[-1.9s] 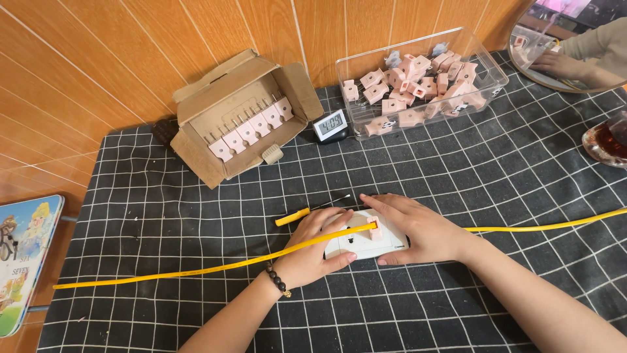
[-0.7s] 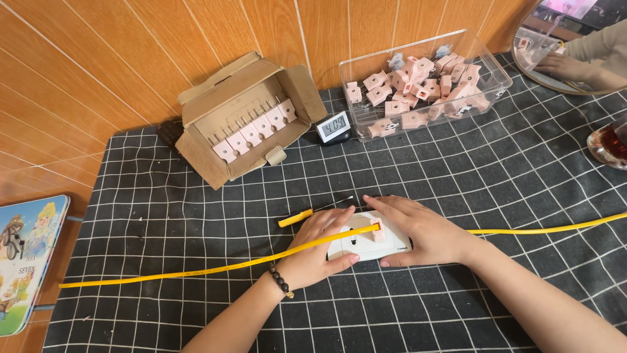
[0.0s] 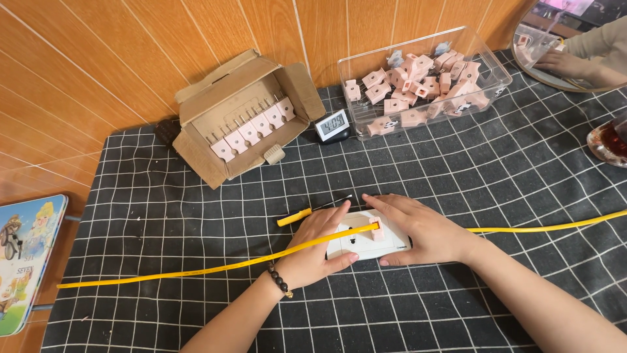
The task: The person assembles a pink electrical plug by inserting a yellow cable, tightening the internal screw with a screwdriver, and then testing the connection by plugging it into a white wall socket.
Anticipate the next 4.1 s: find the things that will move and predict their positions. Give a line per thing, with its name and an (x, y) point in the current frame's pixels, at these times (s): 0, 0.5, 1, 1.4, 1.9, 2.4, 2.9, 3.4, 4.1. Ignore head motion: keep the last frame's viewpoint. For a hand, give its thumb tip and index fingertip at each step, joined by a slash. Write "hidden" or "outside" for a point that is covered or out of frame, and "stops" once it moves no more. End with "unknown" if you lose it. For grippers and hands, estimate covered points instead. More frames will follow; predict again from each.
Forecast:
white wall socket: (367, 238) (367, 238) (367, 238) (367, 239) (367, 239) (366, 239) (361, 233) (457, 153) (505, 143)
pink plug with yellow cable: (376, 228) (376, 228) (376, 228) (376, 228) (376, 228) (376, 228) (369, 235) (355, 225) (381, 216)
left hand: (355, 256)/(352, 203) (354, 256)/(354, 205) (353, 257)/(354, 208) (353, 257)/(355, 208) (353, 256)/(354, 207) (357, 265)/(363, 230) (360, 282)/(364, 229) (352, 248)/(346, 210) (367, 277)/(366, 218)
right hand: (381, 266)/(367, 198) (381, 266)/(367, 198) (380, 266)/(367, 198) (381, 266)/(366, 198) (381, 266)/(366, 197) (381, 266)/(365, 199) (377, 264)/(359, 212) (439, 175)/(480, 152) (388, 206)/(371, 228)

